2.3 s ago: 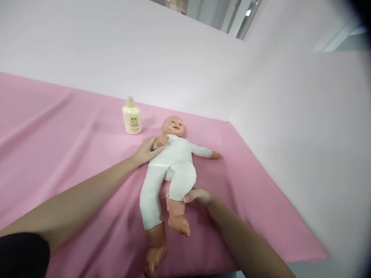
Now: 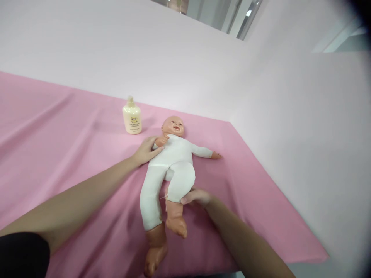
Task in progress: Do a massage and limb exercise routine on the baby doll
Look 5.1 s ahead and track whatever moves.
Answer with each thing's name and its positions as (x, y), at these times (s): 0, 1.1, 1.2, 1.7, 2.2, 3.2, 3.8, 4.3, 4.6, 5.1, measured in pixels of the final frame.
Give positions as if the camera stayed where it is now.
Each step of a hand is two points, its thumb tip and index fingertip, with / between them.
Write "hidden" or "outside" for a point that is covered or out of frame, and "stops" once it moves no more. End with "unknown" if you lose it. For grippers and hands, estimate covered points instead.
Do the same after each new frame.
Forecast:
left hand: (165, 147)/(165, 139) (164, 146)/(165, 139) (164, 147)/(165, 139) (164, 147)/(165, 139) (164, 147)/(165, 140) (165, 148)/(165, 141) (163, 144)/(162, 138) (164, 152)/(167, 144) (164, 157)/(169, 148) (164, 154)/(168, 146)
right hand: (180, 205)/(168, 197) (178, 206)/(166, 197) (178, 207)/(166, 197) (178, 206)/(166, 197) (180, 201)/(169, 197) (190, 167)/(178, 174) (184, 205)/(170, 201) (190, 169)/(178, 177) (192, 162)/(181, 171) (191, 165)/(179, 173)

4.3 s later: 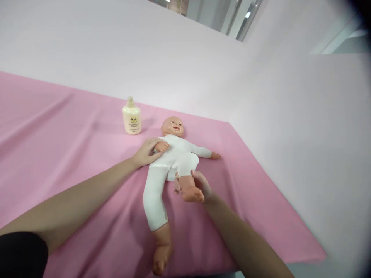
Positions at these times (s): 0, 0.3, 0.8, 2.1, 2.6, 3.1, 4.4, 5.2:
right hand: (190, 170)/(177, 178) (191, 162)/(181, 171) (190, 165)/(179, 173) (177, 191)/(166, 185) (181, 181)/(172, 187) (184, 166)/(181, 181) (177, 184)/(167, 187) (179, 177)/(169, 185)

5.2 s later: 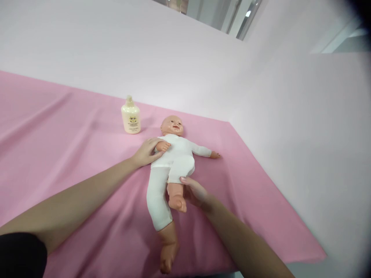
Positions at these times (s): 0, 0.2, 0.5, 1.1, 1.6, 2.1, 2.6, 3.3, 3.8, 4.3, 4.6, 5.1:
right hand: (179, 177)/(169, 184) (179, 177)/(169, 184) (175, 182)/(165, 181) (174, 184)/(164, 178) (173, 183)/(165, 179) (174, 184)/(165, 179) (173, 184)/(164, 180) (173, 184)/(165, 179) (172, 184)/(165, 179) (177, 177)/(169, 179) (183, 167)/(178, 174) (181, 171)/(174, 180)

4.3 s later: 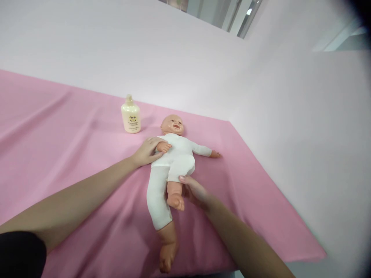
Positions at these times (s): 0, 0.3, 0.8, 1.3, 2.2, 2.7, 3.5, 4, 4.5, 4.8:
right hand: (177, 177)/(169, 179) (183, 166)/(178, 173) (181, 170)/(174, 179) (180, 176)/(171, 186) (181, 173)/(171, 184) (178, 176)/(171, 182) (176, 179)/(166, 180) stops

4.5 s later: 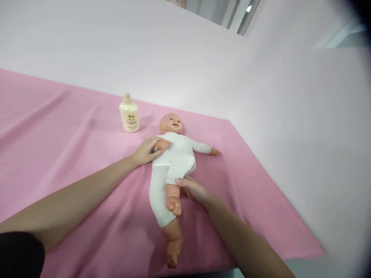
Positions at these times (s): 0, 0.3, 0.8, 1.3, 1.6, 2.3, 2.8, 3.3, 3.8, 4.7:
left hand: (165, 150)/(167, 144) (165, 150)/(167, 144) (165, 150)/(167, 144) (165, 150)/(167, 143) (165, 150)/(167, 143) (165, 150)/(167, 143) (165, 150)/(167, 143) (165, 150)/(167, 143) (165, 150)/(167, 144) (140, 128)/(141, 128)
right hand: (173, 180)/(165, 177) (173, 180)/(165, 177) (173, 180)/(166, 176) (173, 180)/(167, 177) (173, 180)/(167, 177) (173, 180)/(165, 175) (167, 187)/(167, 192) (172, 181)/(170, 183) (192, 159)/(185, 176) (196, 182)/(171, 194)

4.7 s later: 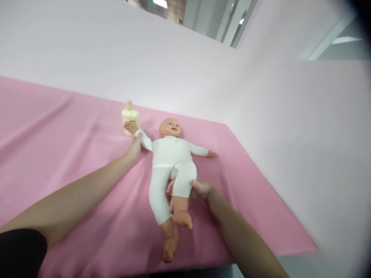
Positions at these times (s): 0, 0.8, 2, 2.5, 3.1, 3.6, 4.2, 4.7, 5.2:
baby doll in white bodysuit: (172, 161) (169, 160) (165, 160) (165, 160) stops
left hand: (140, 132)/(142, 132) (143, 151)/(151, 148) (154, 196)/(157, 199) unknown
right hand: (193, 181)/(169, 194) (178, 182)/(173, 184) (187, 169)/(183, 169) (198, 148)/(196, 146) (180, 154)/(180, 146) (196, 147)/(199, 143) (182, 154)/(183, 146) (191, 148)/(194, 145) (179, 155)/(179, 148)

